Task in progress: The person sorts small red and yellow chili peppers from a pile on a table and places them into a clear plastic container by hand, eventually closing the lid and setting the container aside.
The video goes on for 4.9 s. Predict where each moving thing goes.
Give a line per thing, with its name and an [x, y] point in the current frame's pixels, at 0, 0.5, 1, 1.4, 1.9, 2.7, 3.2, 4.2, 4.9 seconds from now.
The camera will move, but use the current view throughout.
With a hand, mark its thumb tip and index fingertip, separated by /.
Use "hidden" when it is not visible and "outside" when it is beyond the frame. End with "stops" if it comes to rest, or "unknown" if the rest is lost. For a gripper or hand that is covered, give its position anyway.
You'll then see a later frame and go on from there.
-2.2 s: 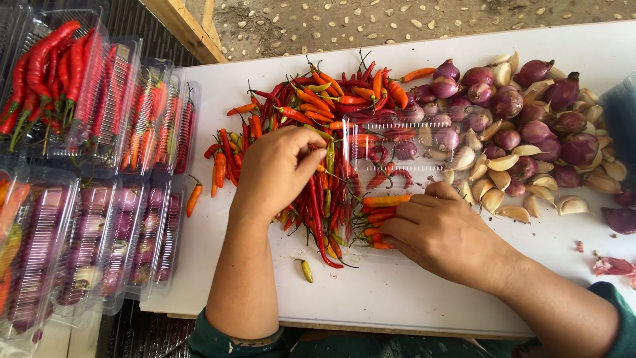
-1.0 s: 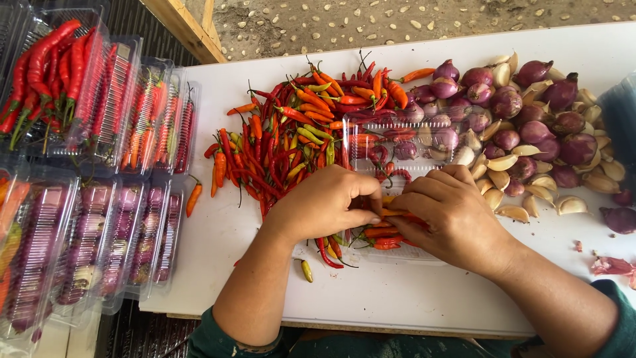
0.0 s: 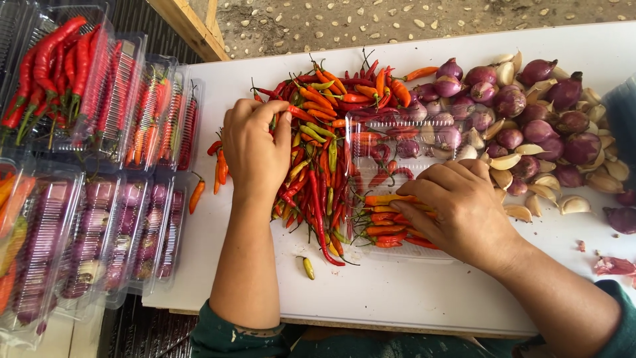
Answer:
orange-red chili pepper: [300, 113] [297, 109] [311, 101] [302, 94] [406, 166] [421, 204] [430, 205] hidden hidden
left hand: [285, 115]/[286, 104] [286, 117]/[277, 98] [294, 110]/[279, 96] [288, 119]/[250, 96] [412, 196]/[404, 204] [382, 211]/[387, 198] [401, 223]/[404, 208] [322, 138]/[324, 123] [335, 123]/[332, 114]
right hand: [398, 201]/[402, 192] [398, 202]/[401, 193] [401, 195]/[408, 189] [407, 191]/[411, 183] [426, 187]/[415, 162] [434, 213]/[427, 201] [425, 222]/[420, 202] [419, 187]/[424, 181] [418, 183]/[424, 179]

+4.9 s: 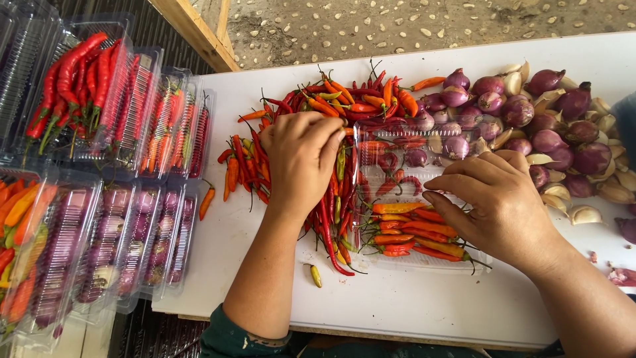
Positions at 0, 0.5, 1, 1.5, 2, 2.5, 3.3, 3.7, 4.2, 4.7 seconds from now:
pale green chili pepper: hidden [330, 150] [411, 213] [401, 222] [393, 230] [385, 233] [400, 233] stops
left hand: [343, 132]/[340, 124] [321, 125]/[317, 118] [409, 222]/[390, 210] [390, 207]/[389, 193] [384, 203]/[385, 189] [380, 204]/[384, 189] [378, 216]/[373, 211] [374, 179]/[372, 175] [368, 172]/[364, 163] [376, 178]/[375, 166]
right hand: [426, 192]/[431, 189] [429, 192]/[433, 187] [408, 228]/[409, 213] [413, 243]/[406, 236] [402, 217]/[410, 220] [392, 229]/[403, 227] [424, 225]/[442, 221] [451, 176]/[449, 175] [424, 230]/[430, 222] [473, 161]/[482, 138]

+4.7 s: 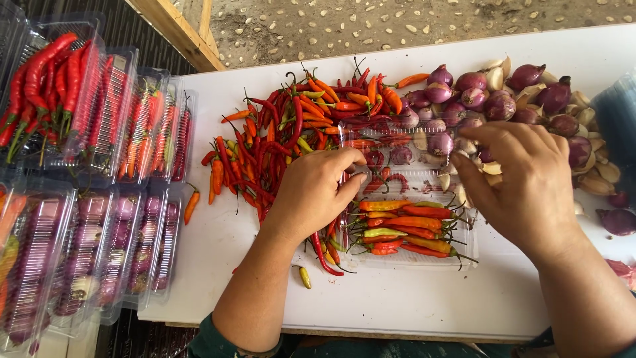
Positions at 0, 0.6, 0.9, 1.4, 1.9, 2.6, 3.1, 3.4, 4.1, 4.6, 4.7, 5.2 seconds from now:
clear plastic clamshell container: [404, 194] [412, 217] [415, 226] [411, 229] [410, 234] [425, 194] [395, 179] [391, 183] [386, 183] [382, 184] [384, 183] [386, 180]
pale green chili pepper: [383, 233] [383, 233] [383, 233] [383, 233] [383, 233] [411, 197] [361, 163] [360, 168] [357, 169] [354, 172] [354, 170] [360, 168]
pile of red and yellow chilies: [295, 146] [295, 146] [295, 146] [295, 146] [295, 146] [295, 146] [295, 146] [295, 146] [295, 146] [295, 146] [295, 146] [304, 156]
left hand: [362, 176]/[361, 165] [338, 159]/[359, 160] [376, 217]/[376, 201] [371, 231]/[379, 214] [381, 246]/[371, 204] [369, 185]/[359, 123] [355, 168]/[352, 115] [348, 170]/[348, 119] [349, 176]/[347, 120] [346, 178]/[342, 122] [334, 157]/[325, 115] [268, 134]/[216, 122]
right hand: [458, 157]/[466, 134] [538, 150]/[464, 172] [441, 193]/[470, 203] [431, 242]/[421, 193] [428, 252]/[427, 202] [453, 210]/[437, 167] [452, 183]/[422, 138] [434, 214]/[416, 131] [424, 225]/[401, 144] [414, 224]/[394, 147] [415, 224]/[394, 142] [422, 220]/[403, 142]

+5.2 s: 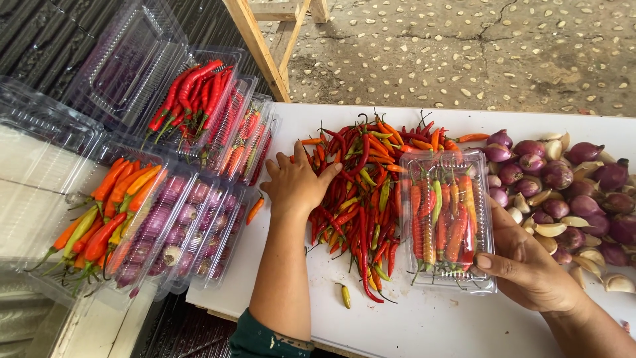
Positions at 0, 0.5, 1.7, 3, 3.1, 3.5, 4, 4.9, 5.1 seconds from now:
clear plastic clamshell container: [446, 220] [454, 215] [446, 224] [439, 236] [438, 236] [437, 237] [430, 242] [424, 246] [423, 246]
pale green chili pepper: [436, 201] [444, 195] [436, 207] [428, 220] [426, 220] [426, 222] [417, 229] [410, 233] [410, 232]
small orange chili pepper: [254, 210] [254, 210] [253, 211] hidden hidden hidden [307, 251] hidden hidden
small red chili pepper: [300, 269] [300, 269] [300, 269] [300, 269] [300, 269] [300, 269] [313, 262] hidden hidden
small yellow chili pepper: [345, 296] [345, 296] [345, 296] [345, 296] [345, 296] [345, 296] [345, 296] [354, 275] hidden
left hand: [339, 162]/[295, 144] [345, 156]/[311, 139] [285, 222]/[285, 200] [273, 230]/[277, 210] [276, 231]/[278, 209] [272, 240]/[281, 222] [312, 271]/[305, 242] [364, 289]/[352, 290] [376, 271]/[367, 269]
right hand: [479, 261]/[463, 189] [485, 258]/[468, 183] [480, 267]/[459, 191] [476, 279]/[451, 194] [476, 280]/[448, 195] [476, 283]/[449, 195] [469, 288]/[440, 204] [460, 291]/[438, 204] [459, 289]/[436, 208]

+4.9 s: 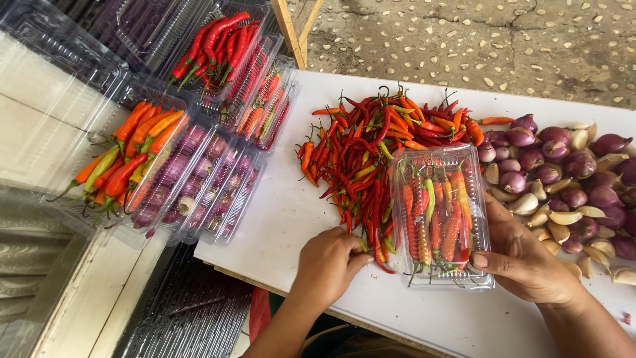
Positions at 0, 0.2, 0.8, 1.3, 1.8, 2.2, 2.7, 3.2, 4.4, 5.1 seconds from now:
clear plastic clamshell container: [440, 217] [438, 218] [375, 250] [284, 230] [271, 233] [263, 223] [261, 216] [266, 209] [293, 206] [293, 206]
pale green chili pepper: [429, 200] [428, 200] [365, 233] [282, 212] hidden hidden hidden [270, 192] [279, 191] [279, 191]
pile of red and yellow chilies: [370, 164] [372, 161] [380, 157] [380, 157] [380, 157] [380, 157] [380, 157] [380, 157] [375, 152] [366, 151]
left hand: [371, 259]/[359, 259] [384, 243]/[375, 241] [354, 260]/[339, 208] [264, 229]/[264, 210] [265, 230]/[259, 211] [295, 261]/[263, 223] [289, 254]/[258, 220] [292, 248]/[262, 219] [492, 190]/[484, 197] [566, 275]/[598, 241]
right hand: [474, 260]/[457, 178] [472, 259]/[455, 182] [400, 299]/[397, 215] [316, 278]/[305, 240] [276, 219]/[265, 195] [273, 203]/[264, 176] [282, 199]/[279, 193] [299, 214]/[299, 215] [523, 190]/[511, 184] outside

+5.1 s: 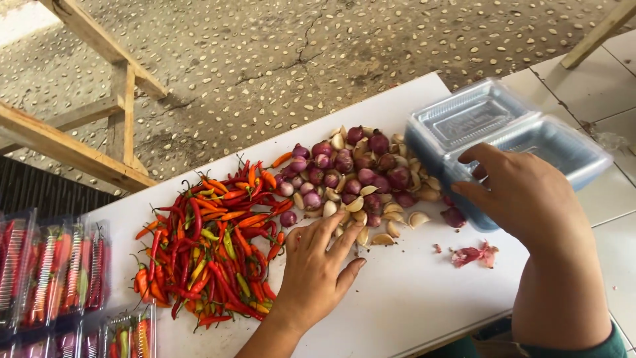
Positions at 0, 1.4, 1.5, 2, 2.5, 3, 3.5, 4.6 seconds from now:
clear plastic clamshell container: [507, 137] [316, 177] [303, 210] [296, 262] [308, 271] [320, 279] stops
left hand: [363, 260]/[360, 224] [259, 238]/[235, 194] [240, 224]/[208, 192] [247, 230]/[243, 197] [259, 235]/[263, 230] [258, 249]/[258, 244] [266, 236]/[254, 228] [193, 227]/[178, 223]
right hand: [459, 185]/[465, 163] [328, 257]/[308, 233] [316, 279]/[294, 263] [306, 280]/[313, 282] [279, 239]/[257, 218] [283, 226]/[279, 211] [272, 210]/[267, 203] [279, 231]/[275, 214]

